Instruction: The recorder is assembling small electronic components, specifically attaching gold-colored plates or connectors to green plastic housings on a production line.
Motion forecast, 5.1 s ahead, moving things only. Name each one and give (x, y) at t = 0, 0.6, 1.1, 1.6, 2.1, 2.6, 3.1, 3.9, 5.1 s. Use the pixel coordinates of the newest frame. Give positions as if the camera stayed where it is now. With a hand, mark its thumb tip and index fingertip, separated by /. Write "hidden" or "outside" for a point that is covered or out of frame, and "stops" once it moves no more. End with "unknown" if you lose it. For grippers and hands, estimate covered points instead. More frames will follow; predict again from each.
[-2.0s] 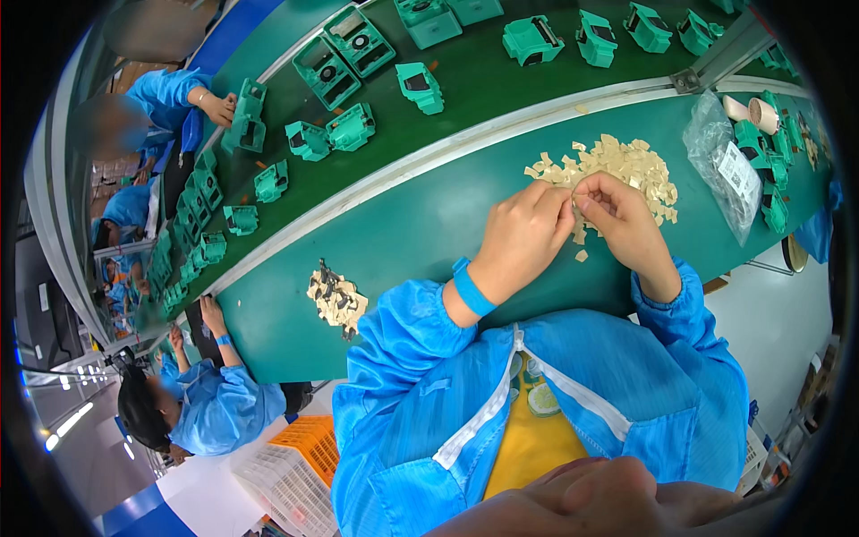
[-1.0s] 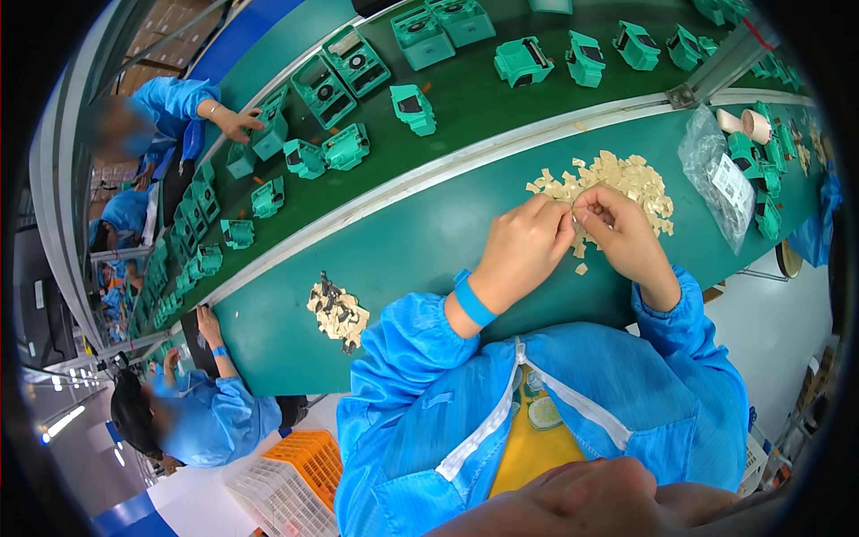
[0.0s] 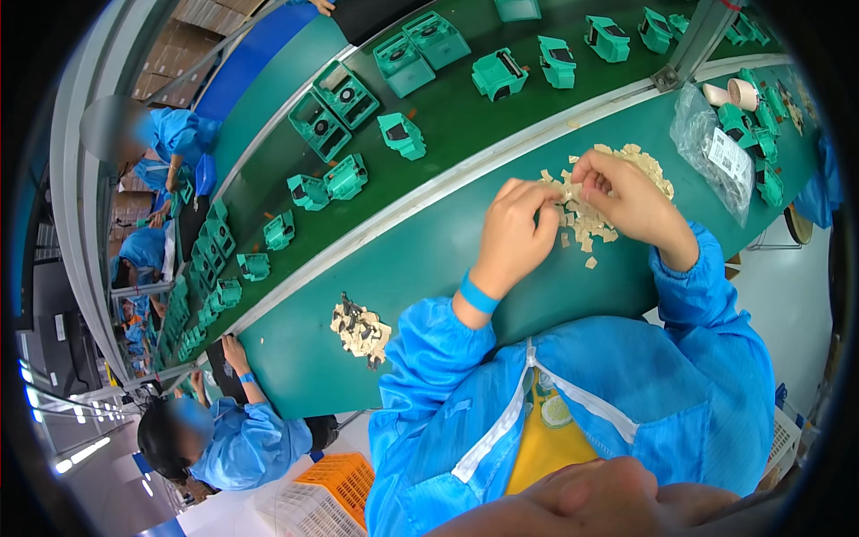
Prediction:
green plastic housing with ribbon cable: (499, 74) (499, 74) (499, 74) (499, 74) (499, 74) (499, 74) (499, 74) (499, 74) (515, 276)
small black adhesive strip: (565, 193) (553, 186) (556, 186) (558, 198) (566, 209) (577, 198) (572, 168) (525, 150) (463, 239)
left hand: (549, 202)/(556, 194) (553, 200)/(547, 177) (550, 197)/(549, 190) (550, 208)/(553, 199) (554, 218)/(560, 211) (566, 200)/(564, 194) (577, 166)/(565, 193) (510, 154)/(509, 169) (485, 302)/(483, 282)
right hand: (584, 192)/(580, 180) (560, 186)/(561, 178) (562, 194)/(559, 190) (564, 206)/(564, 204) (577, 218)/(581, 212) (586, 210)/(586, 203) (609, 189)/(613, 180) (537, 140)/(534, 155) (549, 274)/(473, 233)

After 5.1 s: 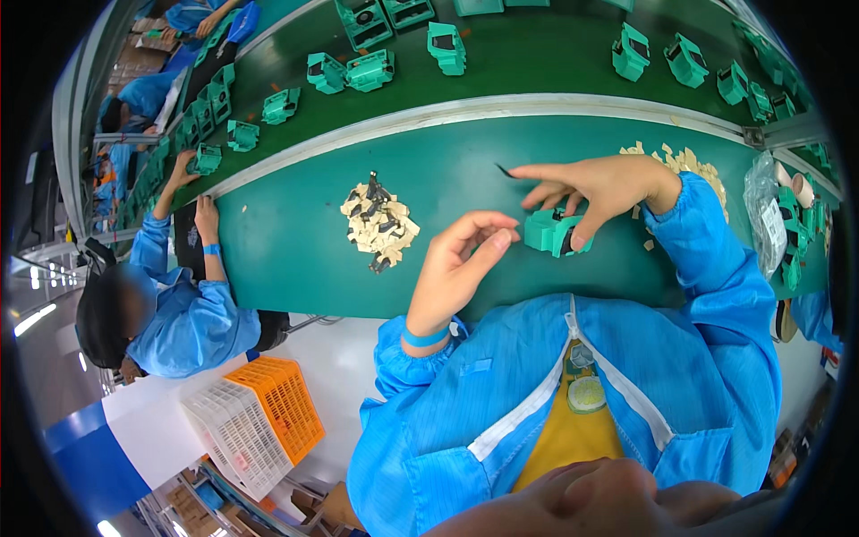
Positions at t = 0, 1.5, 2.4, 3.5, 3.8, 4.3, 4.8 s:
green plastic housing with ribbon cable: (554, 232) (557, 218) (560, 216) (561, 215) (560, 215) (571, 214) (569, 219)
small black adhesive strip: (505, 170) (589, 229) (588, 231) (583, 234) (579, 233) (581, 236) (574, 242)
left hand: (512, 246)/(513, 224) (564, 246)/(559, 197) (559, 239)/(559, 197) (563, 239)/(557, 196) (565, 240)/(556, 196) (570, 257)/(560, 196) (558, 254)/(553, 202)
right hand: (579, 246)/(515, 170) (586, 238)/(591, 237) (584, 239)/(591, 237) (588, 238)/(600, 235) (586, 232)/(597, 232) (587, 235)/(593, 241) (583, 243)/(590, 246)

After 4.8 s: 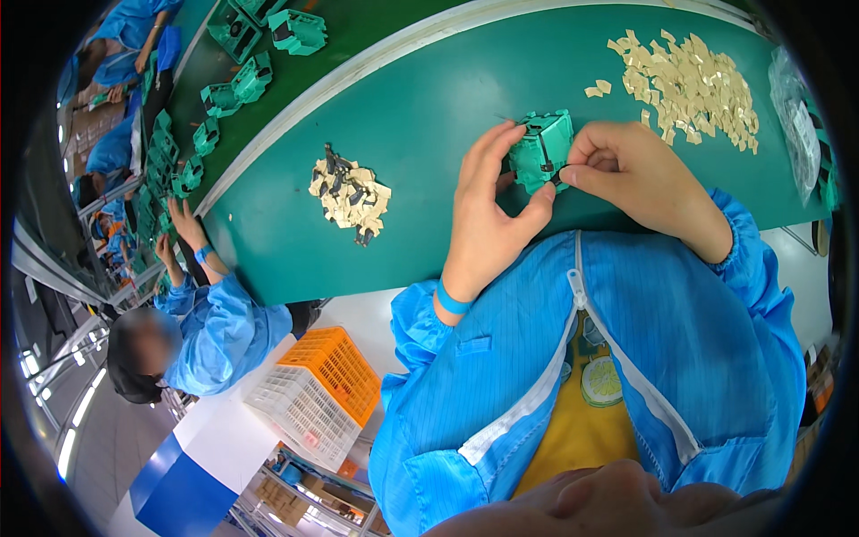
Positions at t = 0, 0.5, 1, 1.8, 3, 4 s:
green plastic housing with ribbon cable: (541, 150) (537, 150) (551, 112) outside stops
small black adhesive strip: hidden hidden hidden hidden (602, 86) (655, 90)
left hand: (542, 191)/(521, 128) (535, 183)/(518, 128) (544, 132)/(524, 89) (482, 65)/(463, 54) (584, 95)/(576, 62) (646, 101)/(652, 93)
right hand: (569, 175)/(581, 176) (562, 172)/(576, 175) (568, 113)/(576, 95) (580, 102)/(580, 98) (612, 93)/(602, 84) (664, 104)/(656, 96)

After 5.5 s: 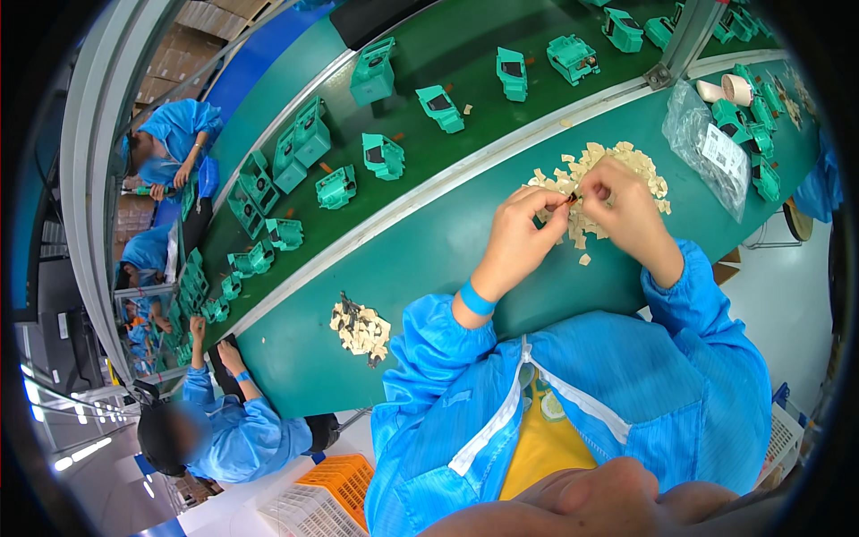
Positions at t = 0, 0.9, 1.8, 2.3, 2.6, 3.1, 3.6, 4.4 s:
green plastic housing with ribbon cable: (572, 58) (572, 58) (478, 269) (485, 268) (486, 263) (487, 263) (492, 261) (497, 262)
small black adhesive strip: (572, 199) (572, 189) (440, 246) (538, 258) (539, 258) (538, 259) (537, 259) (530, 266)
left hand: (565, 212)/(565, 201) (550, 210)/(563, 190) (477, 281)/(459, 256) (524, 286)/(497, 245) (518, 281)/(498, 243) (516, 278)/(497, 244) (517, 278)/(496, 245) (525, 281)/(494, 244)
right hand: (586, 195)/(587, 191) (576, 186)/(580, 197) (529, 244)/(454, 235) (538, 266)/(542, 259) (537, 265)/(542, 260) (532, 266)/(540, 262) (533, 268)/(540, 262) (535, 263)/(546, 258)

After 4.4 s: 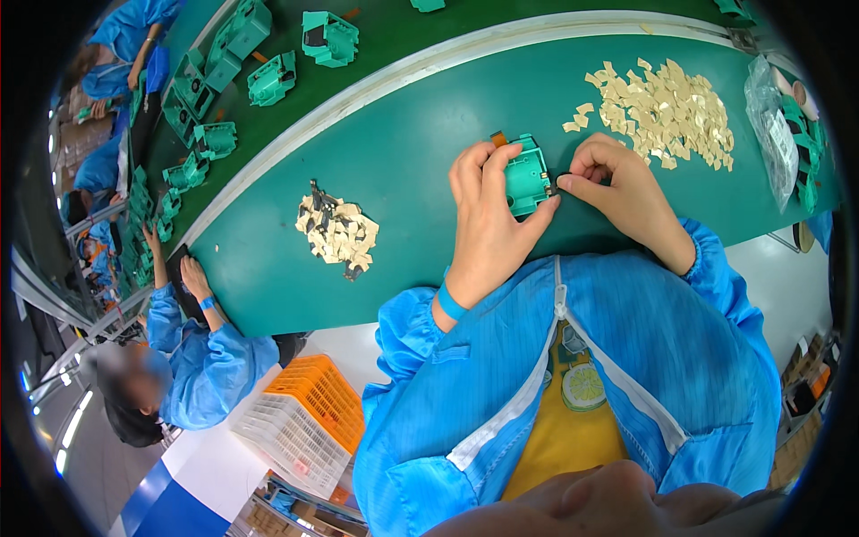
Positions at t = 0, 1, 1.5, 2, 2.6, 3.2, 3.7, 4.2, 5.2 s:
green plastic housing with ribbon cable: (525, 176) (528, 193) (525, 193) (531, 188) outside outside stops
small black adhesive strip: (556, 184) (545, 211) (542, 211) hidden hidden hidden hidden hidden hidden
small adhesive strip with tan backing: hidden hidden hidden hidden hidden hidden hidden (357, 223) (587, 189)
left hand: (547, 202)/(516, 148) (529, 223)/(514, 169) (525, 222)/(511, 170) (534, 214)/(516, 162) (571, 171)/(546, 114) (356, 209)/(343, 208) (339, 213)/(344, 213) (345, 229)/(343, 222) (578, 197)/(576, 186)
right hand: (564, 182)/(578, 178) (552, 212)/(563, 212) (550, 213)/(562, 212) (555, 204)/(573, 178) outside (611, 2)/outside (564, 145)/(558, 139) (372, 215)/(356, 208) (602, 193)/(587, 186)

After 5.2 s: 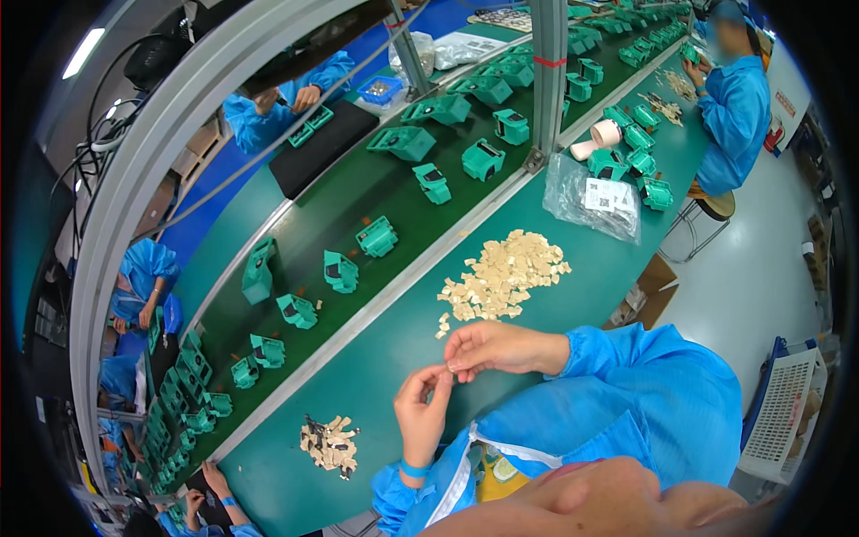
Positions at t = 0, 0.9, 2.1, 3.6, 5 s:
small adhesive strip with tan backing: (448, 368) (477, 293) (464, 308) (481, 315) (472, 315)
left hand: (447, 376)/(444, 369) (475, 304)/(471, 296) (464, 319)/(462, 311) (481, 322)/(476, 312) (470, 323)/(466, 315)
right hand: (453, 365)/(447, 366) (484, 294)/(481, 293) (475, 313)/(473, 309) (486, 316)/(485, 314) (480, 313)/(477, 312)

